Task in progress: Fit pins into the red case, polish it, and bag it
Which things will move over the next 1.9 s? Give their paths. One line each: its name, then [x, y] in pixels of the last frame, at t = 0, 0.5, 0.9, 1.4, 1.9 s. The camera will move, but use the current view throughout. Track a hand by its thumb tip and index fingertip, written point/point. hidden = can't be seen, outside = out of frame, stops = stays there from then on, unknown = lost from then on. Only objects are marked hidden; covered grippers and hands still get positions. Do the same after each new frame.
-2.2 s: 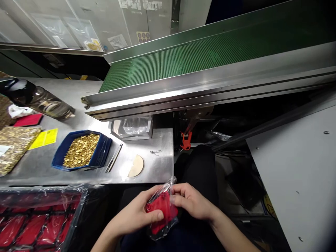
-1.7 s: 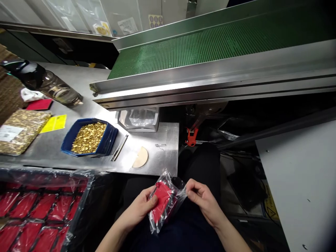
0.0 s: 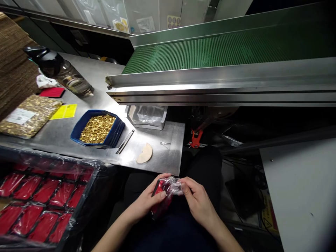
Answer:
red case: [162, 195] [163, 201] [167, 201] [170, 201] [171, 199]
clear plastic bag: [167, 193] [164, 199] [167, 199] [168, 203] [172, 197]
left hand: [166, 193]/[170, 176] [160, 182]/[171, 190] [161, 211]/[173, 180] [166, 197]/[172, 175] [172, 203]/[169, 172]
right hand: [182, 183]/[175, 187] [176, 189]/[173, 193] [181, 194]/[174, 195] [182, 192]/[177, 193] [178, 207]/[178, 215]

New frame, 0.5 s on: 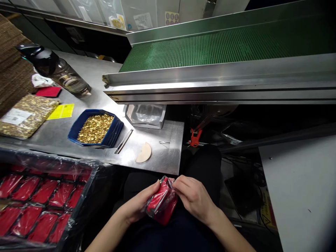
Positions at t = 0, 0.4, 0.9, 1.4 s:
red case: [163, 201] [166, 201] [169, 200] [171, 199]
clear plastic bag: [163, 199] [166, 199] [168, 203] [172, 196]
left hand: [160, 182]/[170, 189] [160, 212]/[172, 180] [165, 197]/[171, 175] [171, 203]/[168, 171]
right hand: [176, 189]/[172, 193] [180, 194]/[174, 195] [181, 191]/[177, 193] [178, 206]/[177, 215]

